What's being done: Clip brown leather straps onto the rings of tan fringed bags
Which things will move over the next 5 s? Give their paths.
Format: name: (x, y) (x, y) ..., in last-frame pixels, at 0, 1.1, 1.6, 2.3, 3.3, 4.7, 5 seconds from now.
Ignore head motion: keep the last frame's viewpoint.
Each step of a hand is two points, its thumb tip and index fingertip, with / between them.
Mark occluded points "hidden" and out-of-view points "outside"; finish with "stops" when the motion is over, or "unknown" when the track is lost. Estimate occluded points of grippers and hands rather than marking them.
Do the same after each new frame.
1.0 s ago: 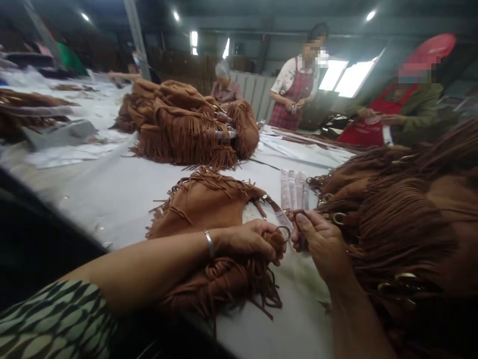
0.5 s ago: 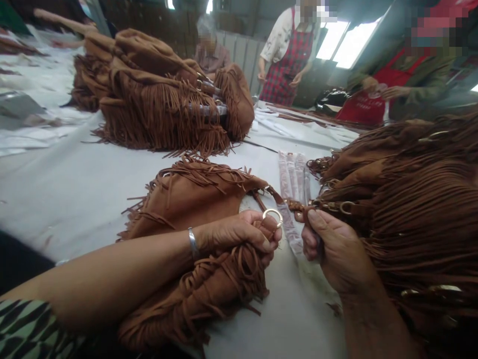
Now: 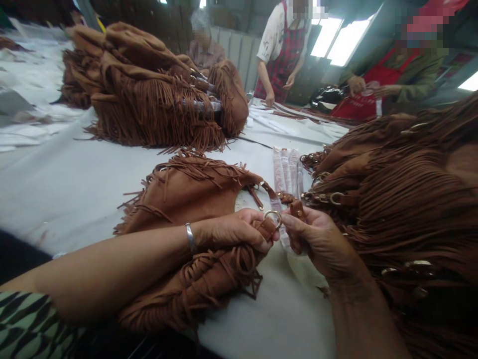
tan fringed suede bag: (193, 234) (181, 238) (179, 237) (182, 237) (180, 236) (171, 237) (170, 238)
brown leather strap in plastic sleeve: (288, 229) (288, 208) (286, 216) (287, 208) (289, 205) (281, 197) (279, 195)
left hand: (271, 255)/(276, 239) (264, 203)/(276, 242) (267, 215)/(275, 247) (266, 213)/(276, 245) (259, 205)/(277, 241) (252, 201)/(274, 230) (253, 217)/(276, 235)
right hand: (280, 215)/(284, 221) (275, 206)/(281, 219) (270, 220)/(278, 228) (267, 231)/(279, 236) (282, 197)/(276, 210) (272, 194)/(275, 210) (274, 196)/(269, 207)

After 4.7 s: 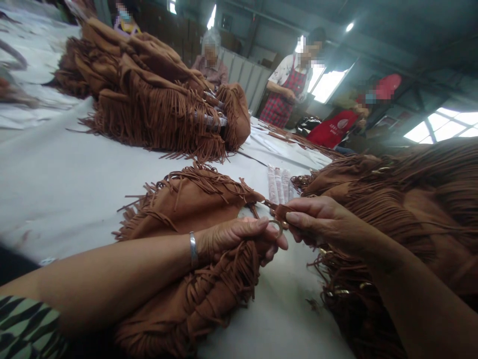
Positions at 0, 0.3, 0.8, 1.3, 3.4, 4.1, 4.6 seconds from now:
brown leather strap in plastic sleeve: (291, 217) (291, 216) (294, 209) (307, 213) (304, 223) (297, 229) (310, 221)
left hand: (271, 219)/(284, 246) (274, 234)/(287, 250) (286, 245)/(281, 249) (290, 249)/(262, 251) (293, 275)/(267, 272) (276, 289)/(285, 270) (274, 345)/(289, 265)
right hand: (285, 214)/(284, 228) (289, 217)/(279, 225) (292, 240)/(277, 231) (304, 254)/(279, 236) (296, 254)/(303, 269) (294, 259)/(312, 274) (319, 277)/(319, 278)

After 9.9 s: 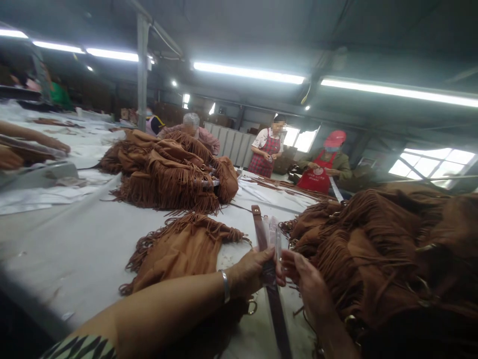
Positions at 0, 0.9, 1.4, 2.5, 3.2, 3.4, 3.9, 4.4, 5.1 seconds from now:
tan fringed suede bag: (187, 269) (190, 262) (181, 288) (170, 306) (174, 304) (173, 304) (173, 307) stops
brown leather strap in plastic sleeve: (270, 279) (252, 278) (261, 267) (257, 289) (244, 286) (240, 286) (243, 289) (243, 291) (240, 296)
left hand: (276, 245)/(277, 262) (245, 239)/(242, 237) (242, 244)/(240, 238) (239, 257)/(235, 250) (235, 261)/(245, 241) (237, 259)/(243, 242) (235, 260)/(234, 255) (232, 261)/(232, 259) (236, 260)/(234, 257)
right hand: (291, 253)/(278, 253) (251, 264)/(245, 268) (258, 245)/(249, 260) (251, 244)/(253, 253) (239, 246)/(241, 256) (239, 244)/(241, 253) (239, 246)/(242, 256) stops

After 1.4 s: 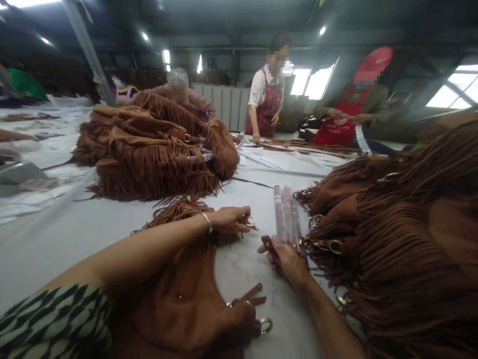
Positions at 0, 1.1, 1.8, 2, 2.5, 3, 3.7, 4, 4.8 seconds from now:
tan fringed suede bag: (183, 289) (170, 312) (172, 311) (172, 311) (174, 311) (172, 312) (170, 313) stops
brown leather strap in plastic sleeve: (276, 264) (273, 301) (255, 299) (249, 300) (254, 303) (254, 305) (250, 315) (254, 324) (264, 325)
left hand: (248, 232)/(246, 223) (246, 252)/(241, 242) (241, 258)/(252, 230) (244, 255)/(249, 231) (241, 256)/(239, 249) (237, 258)/(237, 255) (242, 257)/(240, 252) (238, 266)/(240, 256) (242, 268)/(237, 253)
right hand: (270, 236)/(260, 253) (259, 237)/(264, 244) (243, 241)/(248, 252) (243, 238)/(248, 248) (244, 240)/(249, 251) (243, 242)/(248, 255) (245, 245)/(249, 253) (242, 251)/(248, 256) (252, 241)/(250, 260)

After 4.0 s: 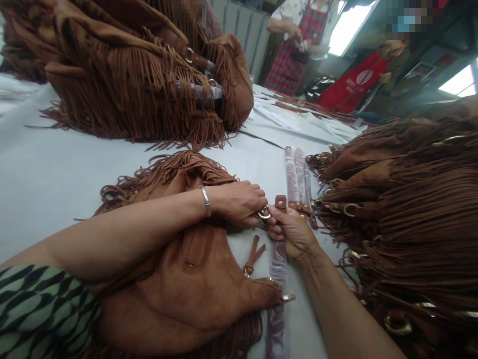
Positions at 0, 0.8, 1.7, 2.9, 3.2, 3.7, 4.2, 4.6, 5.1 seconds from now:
tan fringed suede bag: (183, 259) (181, 258) (183, 259) (182, 259) (182, 261) (177, 256) (188, 257) (189, 279) (176, 263)
brown leather strap in plastic sleeve: (279, 271) (292, 274) (296, 275) (292, 274) (291, 273) (295, 271) (304, 284) (303, 305) (314, 297)
left hand: (257, 220)/(258, 210) (264, 222)/(255, 208) (262, 218)/(256, 208) (266, 229)/(255, 213) (265, 232)/(258, 222) (269, 213)/(259, 203) (270, 202)/(263, 200) (291, 211)/(283, 196) outside
right hand: (267, 206)/(270, 212) (283, 196)/(274, 215) (265, 219)/(275, 230) (270, 210)/(276, 221) (270, 216)/(276, 225) (276, 207)/(282, 215) (286, 209)/(286, 209) (310, 225)/(301, 217) (312, 321)/(298, 315)

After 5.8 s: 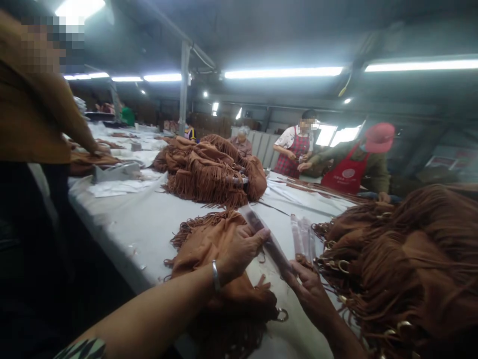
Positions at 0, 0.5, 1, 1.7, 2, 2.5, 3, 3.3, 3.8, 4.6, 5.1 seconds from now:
brown leather strap in plastic sleeve: (270, 244) (284, 255) (296, 266) (298, 270) (298, 276) (295, 274) (289, 275) (285, 272) (278, 263) (275, 260) (281, 267)
left hand: (272, 229)/(266, 239) (303, 281)/(299, 285) (284, 252)/(278, 258) (293, 259)/(283, 270) (276, 325)/(275, 304) (267, 296)/(258, 291) (267, 291)/(259, 289) (267, 294)/(261, 292) (264, 294)/(262, 278) (264, 298)/(258, 283) (266, 288)/(259, 281)
right hand: (279, 268)/(279, 276) (318, 256)/(308, 245) (289, 264)/(293, 277) (292, 266)/(287, 271) (291, 276)/(291, 283) (287, 277)/(289, 285) (276, 272)/(276, 282) (269, 273)/(273, 286) (268, 269)/(267, 283) (263, 270)/(269, 285) (267, 275)/(268, 283)

